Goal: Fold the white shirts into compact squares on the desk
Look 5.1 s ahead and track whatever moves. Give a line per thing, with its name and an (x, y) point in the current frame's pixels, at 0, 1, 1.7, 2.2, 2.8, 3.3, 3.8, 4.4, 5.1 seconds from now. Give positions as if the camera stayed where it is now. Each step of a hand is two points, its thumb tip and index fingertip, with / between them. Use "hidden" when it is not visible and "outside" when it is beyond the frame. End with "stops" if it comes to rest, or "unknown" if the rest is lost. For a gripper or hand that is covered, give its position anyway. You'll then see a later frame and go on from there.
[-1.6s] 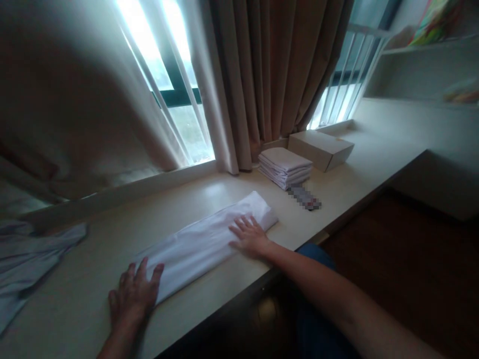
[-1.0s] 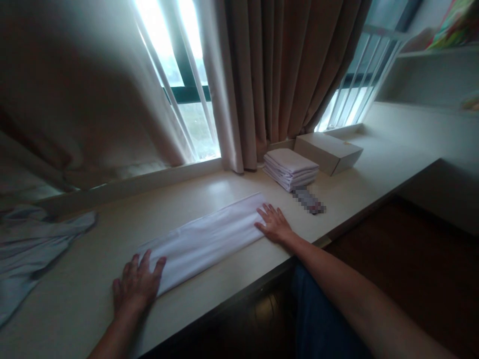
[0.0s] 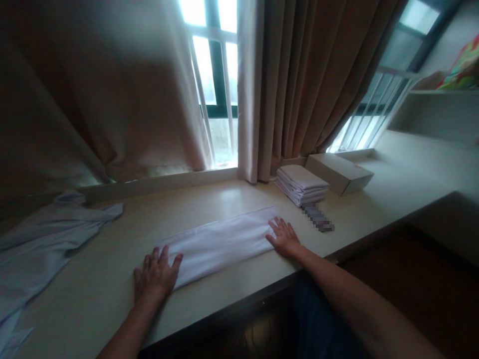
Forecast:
left hand: (179, 256)/(166, 247) (180, 257)/(167, 248) (242, 245)/(238, 231) (183, 247)/(174, 237) (180, 256)/(169, 246) (180, 258)/(170, 247) (181, 256)/(171, 246) (181, 251)/(170, 240) (220, 265)/(211, 247)
right hand: (268, 235)/(271, 222) (260, 225)/(265, 214) (261, 230)/(267, 217) (261, 231)/(267, 218) (263, 234)/(268, 220) (261, 229)/(269, 216) stops

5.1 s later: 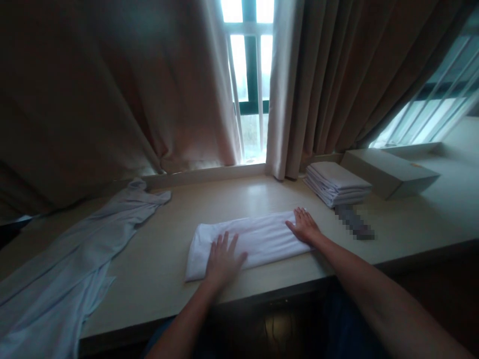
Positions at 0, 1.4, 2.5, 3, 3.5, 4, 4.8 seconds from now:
white shirt: (250, 243) (250, 243) (254, 244) (261, 274) (260, 270) (253, 252) (256, 251)
left hand: (248, 254)/(239, 236) (215, 249)/(204, 236) (211, 278)/(210, 249) (185, 312)/(206, 287) (178, 279)/(176, 274) (201, 239)/(201, 243) (203, 268)/(195, 248)
right hand: (288, 223)/(296, 211) (292, 235)/(296, 219) (314, 257)/(309, 230) (341, 277)/(324, 260) (347, 249)/(339, 244) (306, 221)/(307, 226) (321, 236)/(316, 228)

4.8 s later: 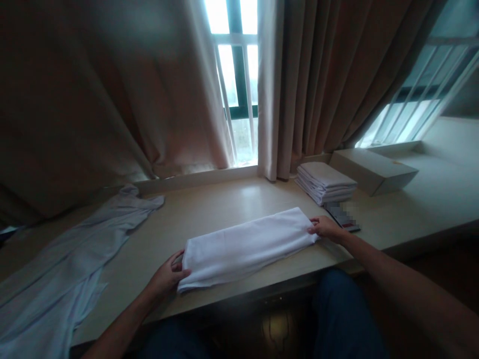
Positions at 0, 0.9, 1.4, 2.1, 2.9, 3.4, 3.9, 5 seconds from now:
white shirt: (247, 249) (247, 242) (245, 244) (246, 244) (248, 246) (223, 252) (221, 251) (213, 264)
right hand: (310, 233)/(305, 225) (312, 224)/(312, 217) (308, 221)/(313, 217) (312, 221)/(316, 216) (310, 211)/(316, 205) (217, 245)/(212, 241) (227, 227)/(219, 216) (215, 231)/(204, 221)

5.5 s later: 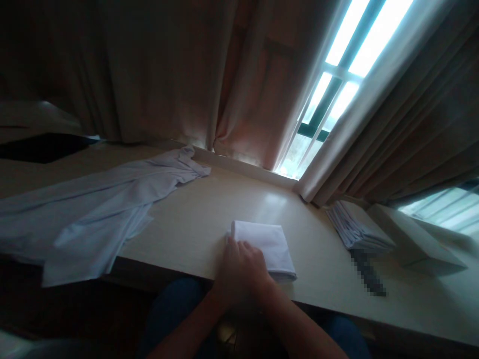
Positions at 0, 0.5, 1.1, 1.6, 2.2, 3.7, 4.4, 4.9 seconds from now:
white shirt: (262, 249) (258, 253) (260, 254) (262, 257) (274, 257) (275, 258) (279, 259) (278, 260)
right hand: (232, 257)/(228, 244) (243, 288)/(243, 260) (290, 277)/(292, 259) (299, 275)/(294, 262) (307, 283)/(309, 267) (286, 243)/(286, 233) (296, 238)/(296, 239) (293, 224)/(294, 238)

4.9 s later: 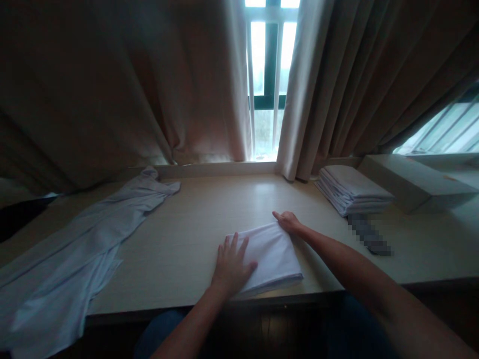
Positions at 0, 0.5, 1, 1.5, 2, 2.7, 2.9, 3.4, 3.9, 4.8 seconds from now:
right hand: (273, 213)/(279, 227) (282, 242)/(291, 243) (291, 264)/(297, 258) (297, 266)/(301, 256) (265, 253)/(275, 231) (273, 241)/(280, 227) (273, 235)/(280, 226) (290, 229)/(288, 224) (274, 221)/(280, 227) (273, 218)/(279, 225)

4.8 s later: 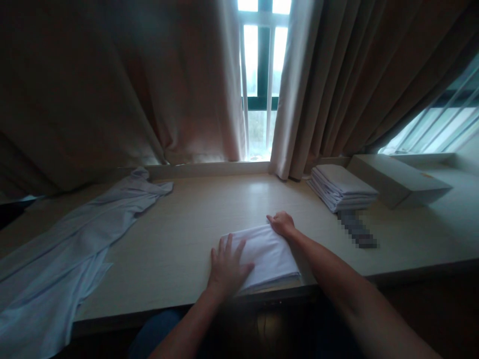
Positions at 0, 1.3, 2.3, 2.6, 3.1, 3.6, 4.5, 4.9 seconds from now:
left hand: (250, 263)/(244, 241) (242, 249)/(226, 233) (245, 270)/(243, 248) (260, 259)/(251, 238) unknown
right hand: (268, 216)/(274, 223) (269, 257)/(274, 234) (269, 257)/(274, 234) unknown

